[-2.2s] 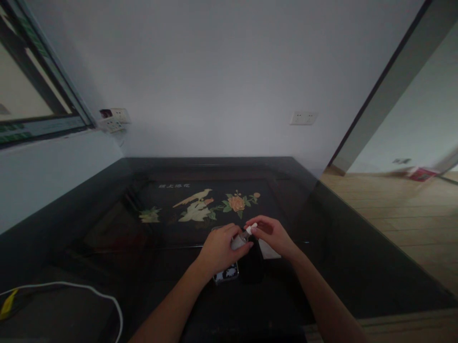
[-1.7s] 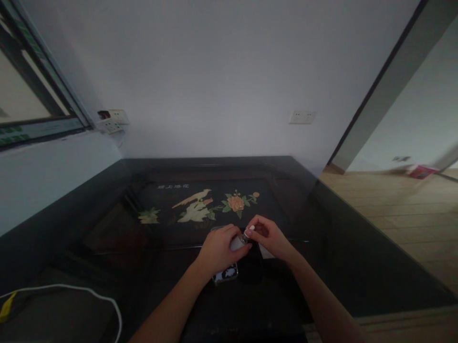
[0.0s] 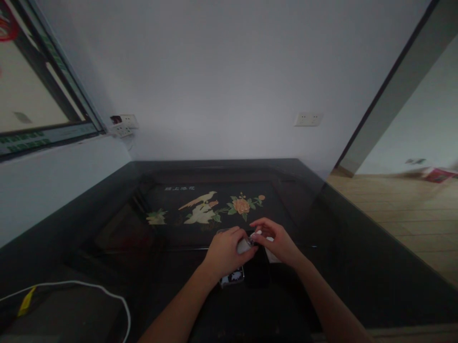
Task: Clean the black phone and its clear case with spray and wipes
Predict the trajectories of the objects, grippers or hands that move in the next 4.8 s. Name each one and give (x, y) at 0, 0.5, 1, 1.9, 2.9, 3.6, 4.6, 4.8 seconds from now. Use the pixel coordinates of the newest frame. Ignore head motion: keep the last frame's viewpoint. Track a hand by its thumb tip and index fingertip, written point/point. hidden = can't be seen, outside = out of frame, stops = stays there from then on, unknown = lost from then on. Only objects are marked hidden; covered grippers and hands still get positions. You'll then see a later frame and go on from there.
small clear spray bottle: (245, 244) (245, 244) (245, 245) (211, 219) (210, 221) stops
white spray nozzle cap: (255, 235) (255, 235) (256, 236) (213, 211) (209, 216) stops
clear patterned phone case: (233, 275) (233, 275) (233, 275) (233, 275) (233, 275) (229, 256) (232, 252) (231, 247)
white folded wipe: (273, 255) (273, 255) (273, 255) (273, 255) (273, 251) (270, 234) (274, 229) (273, 229)
left hand: (254, 248)/(246, 244) (255, 249)/(247, 245) (254, 249)/(247, 246) (218, 221)/(209, 225) (218, 225)/(209, 221) (227, 245)/(216, 259) (224, 242)/(220, 253) (227, 230)/(226, 242)
right hand: (253, 236)/(251, 227) (253, 238)/(251, 231) (251, 241)/(253, 239) (264, 219)/(260, 222) (266, 238)/(267, 234) (269, 222)/(269, 221) (274, 216)/(271, 216) (273, 215)/(269, 215)

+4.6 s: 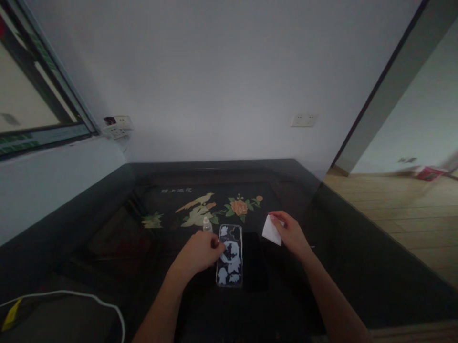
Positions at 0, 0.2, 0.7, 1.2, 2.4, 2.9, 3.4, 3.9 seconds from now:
clear patterned phone case: (230, 255) (229, 250) (245, 253) (234, 243) (231, 243) (234, 247) (234, 245) (231, 238)
white folded wipe: (272, 231) (271, 230) (272, 216) (240, 249) (241, 254) (261, 221) (251, 229) (246, 256)
left hand: (222, 244)/(218, 256) (224, 233)/(223, 245) (243, 233)/(240, 243) (232, 227)/(232, 235) (232, 227)/(233, 236) (235, 228)/(236, 237) (235, 227)/(236, 234) (236, 227)/(233, 233)
right hand: (272, 216)/(269, 217) (271, 216)/(267, 216) (274, 212)/(274, 212) (245, 253)/(238, 249) (242, 259)/(237, 257) (265, 216)/(263, 217) (252, 232)/(246, 223) (246, 246)/(243, 246)

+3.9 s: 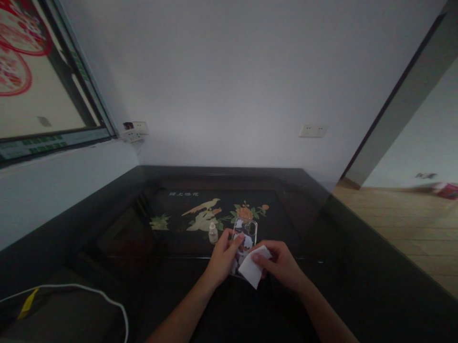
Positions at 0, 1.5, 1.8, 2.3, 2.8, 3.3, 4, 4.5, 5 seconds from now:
clear patterned phone case: (243, 246) (247, 260) (246, 259) (242, 254) (245, 259) stops
white folded wipe: (254, 266) (264, 229) (254, 235) (249, 280) (268, 228) (245, 247) (268, 227) (253, 239) (260, 266)
left hand: (243, 235)/(240, 241) (237, 231)/(259, 246) (235, 231)/(256, 241) (231, 228)/(253, 240) (237, 230)/(256, 244) (235, 229)/(253, 240) (236, 230)/(254, 243) (237, 230)/(255, 241) (241, 233)/(251, 245)
right hand: (253, 255)/(249, 255) (267, 233)/(264, 230) (257, 244)/(253, 239) (249, 280)/(246, 276) (272, 227)/(269, 224) (248, 259)/(244, 252) (271, 228)/(269, 225) (254, 250)/(251, 244) (263, 257)/(258, 255)

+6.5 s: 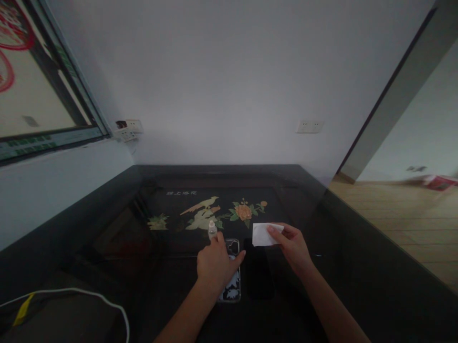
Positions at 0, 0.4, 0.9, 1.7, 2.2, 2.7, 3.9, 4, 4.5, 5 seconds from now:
black smartphone: (259, 269) (259, 269) (259, 269) (261, 253) (262, 254) (262, 256) (245, 266) (246, 266) (248, 260) (251, 261)
white folded wipe: (266, 234) (263, 235) (264, 235) (270, 227) (271, 228) (270, 229) (268, 228) (271, 226) (270, 226) (256, 230)
left hand: (241, 250)/(221, 240) (241, 248)/(223, 241) (236, 246)/(221, 241) (272, 257)/(249, 244) (271, 255)/(249, 244) (269, 251)/(249, 240) (256, 235)/(252, 234) (248, 229)/(255, 236) (234, 224)/(252, 226) (240, 228)/(259, 232)
right hand: (268, 229)/(265, 227) (267, 229)/(264, 228) (269, 229)/(266, 228) (274, 223)/(270, 223) (275, 222)/(271, 223) (274, 222)/(270, 223) (271, 223)/(271, 224) (272, 221)/(273, 223) (271, 222)/(272, 224) (259, 237)/(256, 232)

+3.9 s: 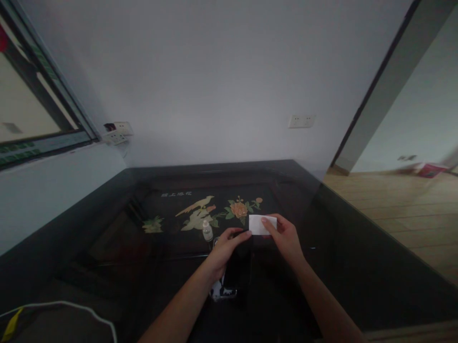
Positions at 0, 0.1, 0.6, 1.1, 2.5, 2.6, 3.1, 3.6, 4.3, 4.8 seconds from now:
black smartphone: (238, 264) (240, 263) (242, 258) (244, 259) (239, 256) stops
white folded wipe: (261, 225) (263, 223) (263, 223) (248, 227) (252, 227) (249, 230) (254, 298) (267, 219) (243, 266) (259, 239)
left hand: (249, 232)/(246, 232) (241, 227)/(248, 233) (227, 223)/(245, 224) (233, 226)/(253, 230) (227, 223)/(247, 227) (228, 223)/(247, 227) (226, 223)/(246, 228) (229, 224)/(250, 230) stops
right hand: (263, 220)/(264, 221) (264, 218)/(266, 220) (263, 219)/(265, 221) (251, 235)/(248, 230) (256, 230)/(253, 225) (251, 237)/(248, 232) (250, 286)/(244, 280) (268, 221)/(268, 214) (244, 267)/(238, 263) (259, 230)/(256, 229)

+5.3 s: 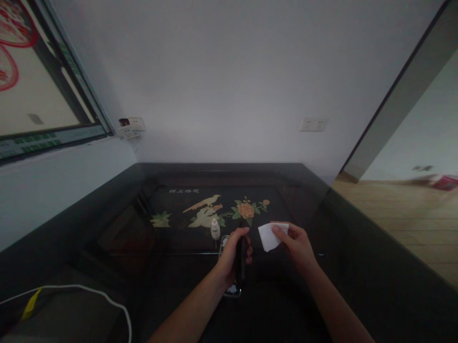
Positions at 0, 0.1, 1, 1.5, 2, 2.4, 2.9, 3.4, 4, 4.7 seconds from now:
black smartphone: (241, 257) (241, 257) (248, 255) (245, 251) (251, 254) (248, 258) (248, 256) (249, 254) (248, 252) (247, 249)
white folded wipe: (271, 235) (272, 236) (262, 229) (258, 309) (268, 226) (252, 248) (269, 277) (269, 228) (263, 275) (250, 307)
left hand: (248, 229)/(247, 237) (247, 228)/(249, 236) (244, 227)/(260, 233) (238, 223)/(256, 229) (246, 227)/(256, 234) (243, 225)/(257, 234) unknown
right hand: (273, 227)/(270, 225) (273, 228)/(270, 225) (264, 234)/(260, 226) (258, 299)/(248, 291) (270, 229)/(268, 223) (253, 259)/(247, 251) (270, 268)/(264, 265) (272, 225)/(269, 224) (275, 294)/(259, 282) (263, 311)/(251, 301)

